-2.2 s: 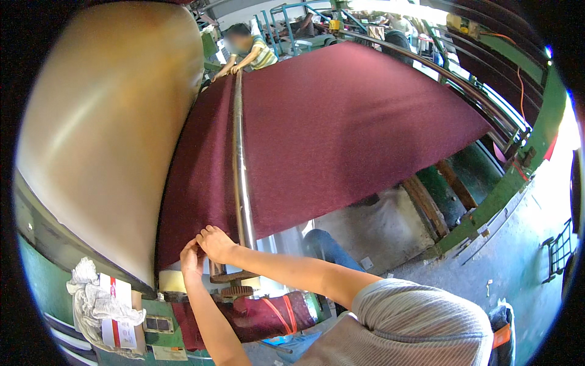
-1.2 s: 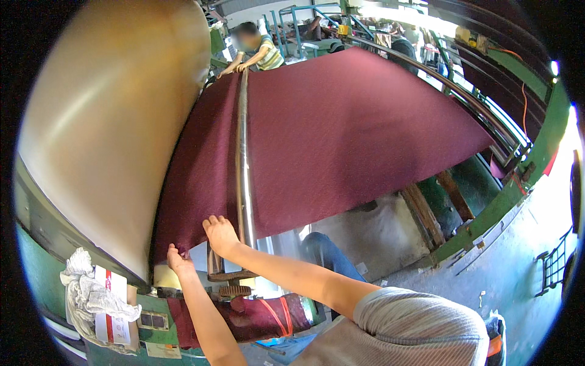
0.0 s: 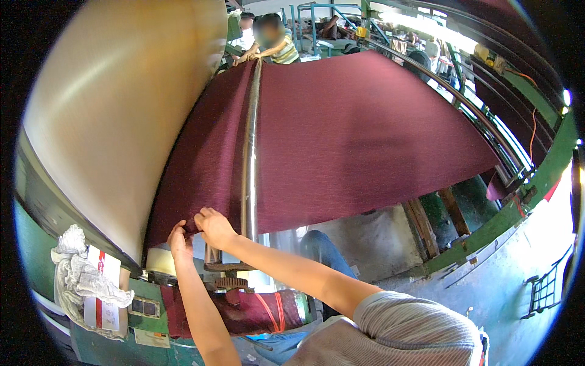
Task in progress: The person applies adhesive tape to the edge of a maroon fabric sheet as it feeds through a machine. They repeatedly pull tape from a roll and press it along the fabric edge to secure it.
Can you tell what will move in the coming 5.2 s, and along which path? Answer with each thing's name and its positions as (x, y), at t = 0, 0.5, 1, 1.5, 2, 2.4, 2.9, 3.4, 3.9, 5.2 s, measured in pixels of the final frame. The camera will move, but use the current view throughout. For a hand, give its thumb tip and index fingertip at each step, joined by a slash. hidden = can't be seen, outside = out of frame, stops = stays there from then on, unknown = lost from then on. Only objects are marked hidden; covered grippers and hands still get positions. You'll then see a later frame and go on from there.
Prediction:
maroon fabric sheet: (315, 142) (314, 143) (308, 140) (307, 138) (304, 142) (308, 143) (307, 143) (306, 139) (277, 147) (282, 165)
right hand: (205, 230)/(203, 223) (206, 234)/(203, 231) (210, 229)/(206, 225) (213, 223)/(211, 215) (213, 220)/(212, 213) (206, 231)/(203, 225) (207, 231)/(205, 226) (212, 226)/(209, 220) (213, 221)/(211, 218) (205, 217)/(204, 211)

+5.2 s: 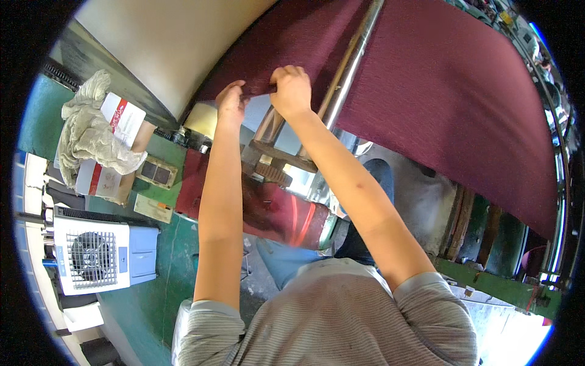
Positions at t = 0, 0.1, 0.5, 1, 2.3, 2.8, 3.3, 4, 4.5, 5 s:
maroon fabric sheet: (393, 78) (394, 76) (392, 83) (390, 82) (387, 63) (398, 70) (414, 73) (437, 86) (438, 76) (419, 65)
left hand: (242, 87)/(244, 81) (235, 89)/(236, 82) (253, 86)/(257, 83) (252, 89)/(257, 85) (253, 90)/(260, 88) (241, 89)/(244, 87) (234, 88)/(235, 86) (237, 86)/(242, 83) (240, 85)/(242, 87) (244, 85)/(249, 82)
right hand: (279, 88)/(279, 82) (284, 86)/(285, 79) (270, 98)/(269, 93) (274, 95)/(272, 91) (269, 98)/(268, 91) (272, 95)/(270, 91) (273, 95)/(273, 90) (269, 89)/(272, 83) (285, 86)/(287, 77) (288, 89)/(284, 78)

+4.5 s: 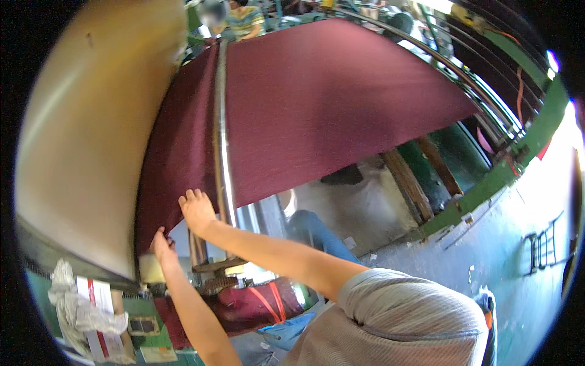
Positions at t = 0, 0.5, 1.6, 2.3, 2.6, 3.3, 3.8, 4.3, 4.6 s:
maroon fabric sheet: (288, 114) (267, 121) (252, 141) (253, 136) (255, 136) (250, 133) (256, 128) (262, 128) (274, 120)
left hand: (161, 229)/(162, 230) (163, 228)/(164, 223) (164, 232)/(164, 226) (167, 228)/(167, 223) (167, 231)/(169, 225) (166, 227)/(167, 222) (161, 232)/(162, 227) (162, 232)/(163, 228) (171, 223)/(174, 218)
right hand: (189, 213)/(186, 205) (191, 213)/(184, 207) (200, 235)/(200, 234) (198, 238)/(197, 236) (197, 211)/(198, 210) (190, 220)/(185, 217) (193, 212)/(189, 208) (193, 212)/(189, 205) (187, 224)/(184, 218)

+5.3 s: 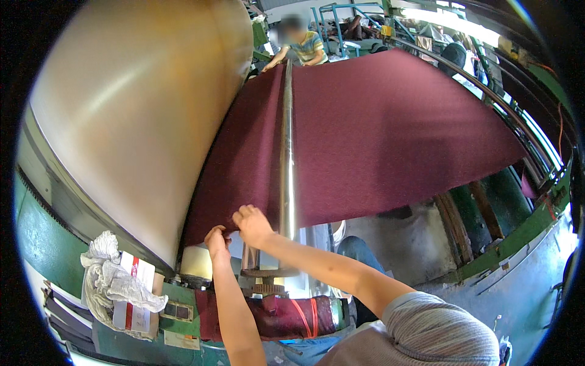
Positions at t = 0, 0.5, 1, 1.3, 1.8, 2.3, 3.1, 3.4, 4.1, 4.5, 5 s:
maroon fabric sheet: (340, 139) (350, 140) (356, 130) (352, 133) (354, 131) (344, 138) (330, 152) (319, 157) stops
left hand: (222, 229)/(225, 225) (226, 226)/(228, 223) (231, 220)/(235, 217) (217, 228)/(220, 226) (226, 222)/(229, 217) (223, 222)/(223, 217) (220, 227)/(220, 220) (215, 227)/(214, 224) (227, 221)/(229, 215) (220, 227)/(222, 221) (219, 224)/(221, 219)
right hand: (245, 227)/(242, 219) (243, 234)/(240, 227) (244, 226)/(243, 222) (252, 218)/(251, 209) (246, 224)/(244, 220) (246, 225)/(244, 222) (247, 223)/(246, 216) (248, 224)/(246, 221) (250, 226)/(245, 220) (252, 216)/(250, 214) (254, 213)/(254, 205)

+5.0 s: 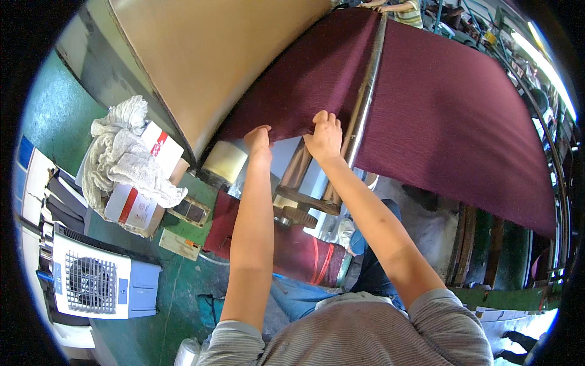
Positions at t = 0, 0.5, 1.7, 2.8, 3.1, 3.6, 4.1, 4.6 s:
maroon fabric sheet: (400, 108) (400, 112) (389, 103) (432, 105) (426, 98) (418, 103) (416, 106) (408, 106)
left hand: (265, 131)/(270, 126) (269, 132)/(274, 126) (278, 131)/(281, 131) (270, 130)/(272, 127) (267, 134)/(270, 131) (278, 134)/(281, 131) (282, 135)/(287, 130) (286, 133)/(292, 132)
right hand: (310, 133)/(314, 124) (303, 139)/(301, 129) (300, 141)/(300, 135) (294, 142)/(293, 137) (308, 135)/(308, 131) (294, 146)/(293, 140) (297, 146)/(294, 143) (302, 147)/(296, 145)

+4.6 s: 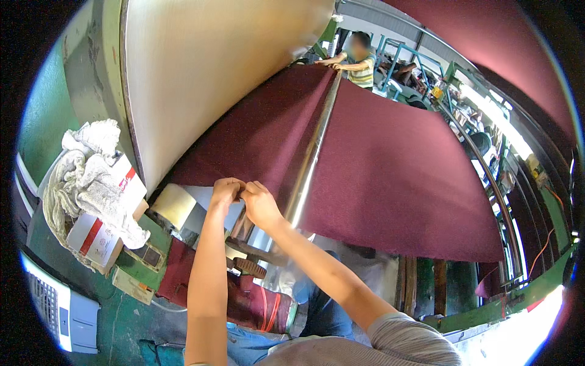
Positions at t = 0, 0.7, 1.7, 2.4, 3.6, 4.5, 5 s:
maroon fabric sheet: (352, 165) (348, 163) (357, 163) (365, 170) (376, 171) (375, 168) (357, 166)
left hand: (235, 185)/(241, 184) (226, 182)/(232, 180) (211, 178)/(211, 175) (206, 177)/(206, 176) (214, 178)/(216, 179) (218, 178)/(222, 176) (217, 178)/(215, 178)
right hand: (250, 201)/(245, 198) (255, 193)/(255, 184) (250, 193)/(251, 190) (250, 193)/(249, 186) (253, 189)/(255, 183) (243, 192)/(244, 186) (250, 195)/(250, 189)

